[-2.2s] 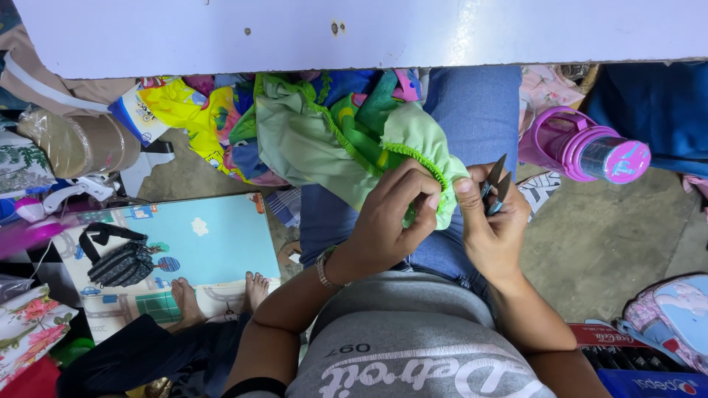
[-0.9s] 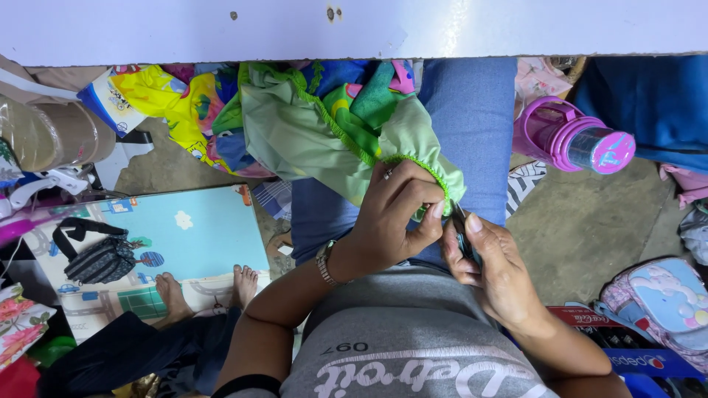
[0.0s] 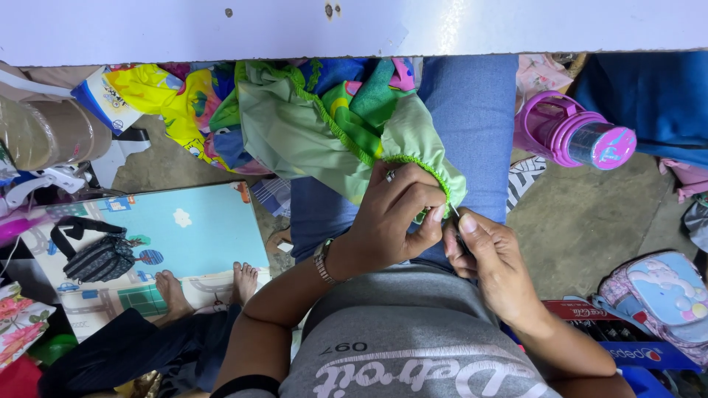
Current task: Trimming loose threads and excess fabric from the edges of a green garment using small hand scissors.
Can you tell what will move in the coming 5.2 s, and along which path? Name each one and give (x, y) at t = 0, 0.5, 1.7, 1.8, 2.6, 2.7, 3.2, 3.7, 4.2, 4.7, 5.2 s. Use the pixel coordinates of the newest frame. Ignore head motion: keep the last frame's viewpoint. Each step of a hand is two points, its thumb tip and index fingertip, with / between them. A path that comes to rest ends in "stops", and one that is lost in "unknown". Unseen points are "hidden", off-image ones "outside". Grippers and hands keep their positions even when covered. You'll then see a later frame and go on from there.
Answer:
small thread snips with blue handles: (460, 227) (458, 223) (508, 185) (509, 186) (501, 171) (500, 182) (462, 214) (461, 208) (466, 208) (489, 220) (492, 172)
left hand: (440, 208)/(448, 204) (441, 213)/(450, 212) (441, 194)/(440, 202) (446, 193)/(443, 195) (440, 188)/(445, 192) (438, 185)/(444, 191) (440, 186)/(445, 186) (441, 192)/(446, 189) (442, 195)/(449, 191) (442, 192)/(448, 194) (436, 188)/(440, 190)
right hand: (467, 216)/(447, 253) (463, 221)/(448, 247) (469, 170)/(467, 171) (468, 170)/(469, 172) (471, 167)/(471, 180) (499, 182)/(475, 209) (475, 208)/(446, 237) (465, 210)/(455, 230) (467, 214)/(469, 226) (486, 220)/(473, 231) (471, 162)/(462, 169)

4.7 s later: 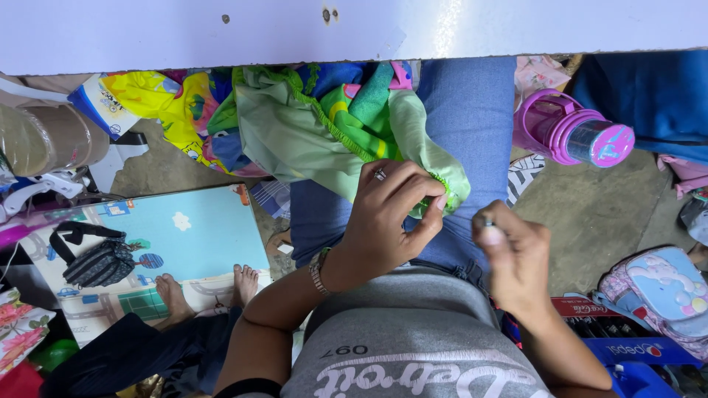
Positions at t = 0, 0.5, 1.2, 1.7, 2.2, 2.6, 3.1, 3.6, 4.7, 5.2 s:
small thread snips with blue handles: (489, 224) (491, 175) (497, 172) (471, 218) (467, 211) (478, 220) (482, 227) (499, 184) (501, 175) hidden
left hand: (442, 198)/(447, 199) (435, 193)/(440, 195) (443, 191)/(452, 191) (452, 195)/(457, 193) (452, 197)/(455, 199) (452, 203)/(454, 206) (449, 207)/(451, 210) (443, 195)/(449, 190) (442, 181)/(441, 190) (443, 190)/(432, 196)
right hand: (487, 225)/(473, 235) (470, 166)/(461, 173) (476, 160)/(466, 172) (479, 221)/(449, 236) (472, 215)/(459, 234) (469, 216)/(466, 232) (468, 219)/(477, 233) (454, 179)/(459, 175) (476, 162)/(470, 169) unknown

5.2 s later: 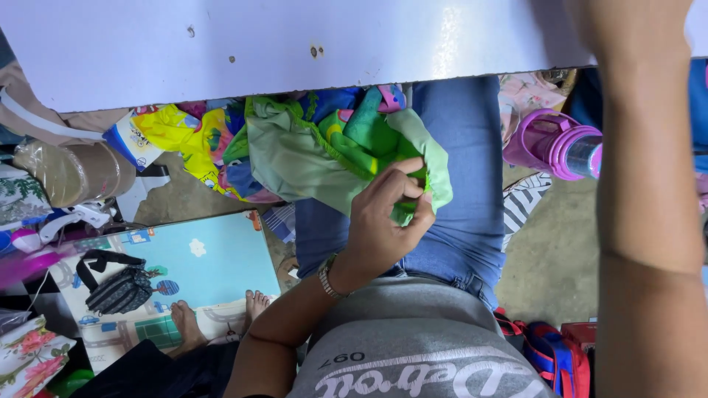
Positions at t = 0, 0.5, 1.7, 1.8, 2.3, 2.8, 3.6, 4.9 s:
small thread snips with blue handles: hidden hidden (449, 205) (449, 205) (449, 207) (495, 200) (482, 190) (432, 205)
left hand: (426, 194)/(416, 200) (419, 189)/(409, 180) (425, 200)/(437, 171) (425, 201)/(435, 172) (426, 205)/(435, 176) (433, 207)/(438, 177) (416, 189)/(402, 166) (421, 197)/(408, 179)

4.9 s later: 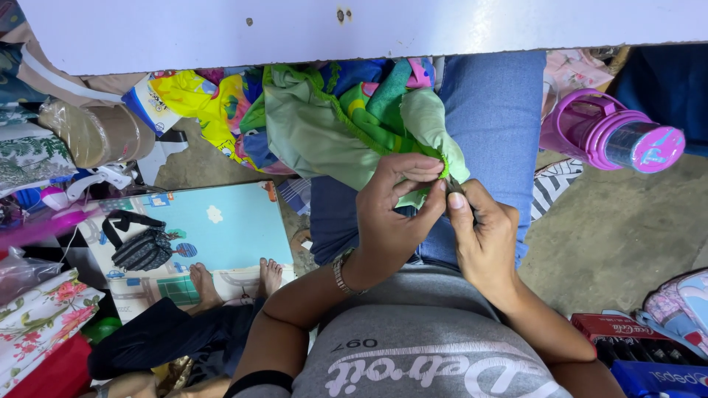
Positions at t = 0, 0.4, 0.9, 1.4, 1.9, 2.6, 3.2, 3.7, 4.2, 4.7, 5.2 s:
small thread snips with blue handles: (456, 189) (460, 191) (469, 194) (465, 190) (467, 196) (471, 194) (478, 203) (483, 207) (515, 171) (510, 180) (504, 166)
left hand: (444, 181)/(433, 160) (447, 185)/(439, 169) (450, 186)/(441, 165) (448, 185)/(434, 140) (448, 189)/(451, 152) (449, 184)/(455, 153) (447, 189)/(460, 158) (452, 190)/(466, 158) (442, 172)/(463, 152) (431, 184)/(424, 126) (444, 162)/(426, 89)
right hand: (458, 192)/(451, 218) (459, 193)/(454, 216) (463, 196)/(466, 209) (463, 190)/(465, 218) (462, 198)/(463, 220) (467, 193)/(465, 213) (464, 199)/(479, 213) (476, 204)/(482, 220) (464, 162)/(467, 169) (472, 168)/(468, 174) (479, 173)/(476, 186)

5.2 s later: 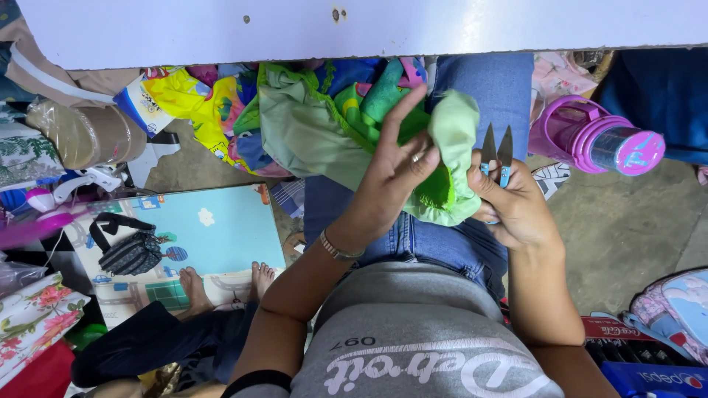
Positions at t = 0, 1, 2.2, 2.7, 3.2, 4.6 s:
light green garment with bright green elastic trim: (360, 139) (395, 91) outside outside outside (434, 0)
small thread snips with blue handles: (496, 161) outside (486, 34) (481, 18) outside outside
left hand: (438, 154)/(421, 86) outside outside outside outside outside
right hand: (471, 169)/(469, 181) outside (499, 4)/(459, 80) (495, 4)/(470, 71) outside/(514, 45) outside

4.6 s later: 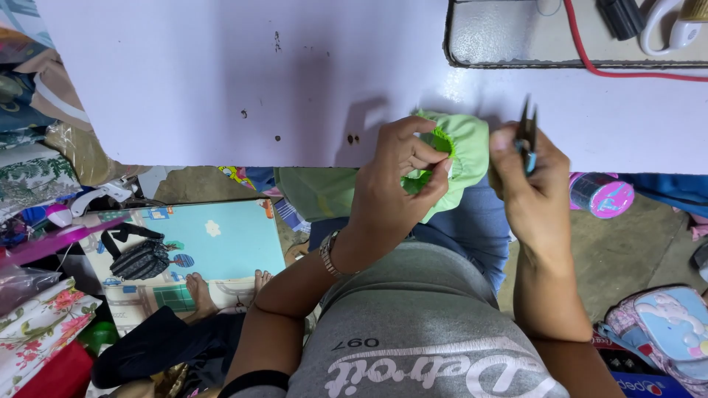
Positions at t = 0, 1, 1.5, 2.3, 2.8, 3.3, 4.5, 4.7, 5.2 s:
light green garment with bright green elastic trim: (426, 175) (361, 184) (359, 186) (348, 190) (412, 190) (422, 196) (361, 182) (362, 182) (424, 198)
small thread snips with blue handles: (527, 138) (468, 191) (478, 192) (518, 176) (511, 159) (475, 199) (478, 192) (481, 193) (511, 176)
left hand: (444, 163)/(431, 128) (450, 178)/(447, 148) (447, 173)/(455, 151) (451, 172)/(445, 129) (450, 180)/(432, 137) (455, 179)/(440, 138) (455, 179)/(463, 154) (456, 179)/(464, 155) (460, 190)/(448, 137)
right hand: (504, 139)/(498, 146) (476, 197)/(474, 232) (478, 197)/(494, 229) (472, 168)/(478, 178) (480, 162)/(483, 174) (486, 204)/(467, 238) (479, 196)/(490, 228) (482, 196)/(491, 225) (475, 171)/(475, 176)

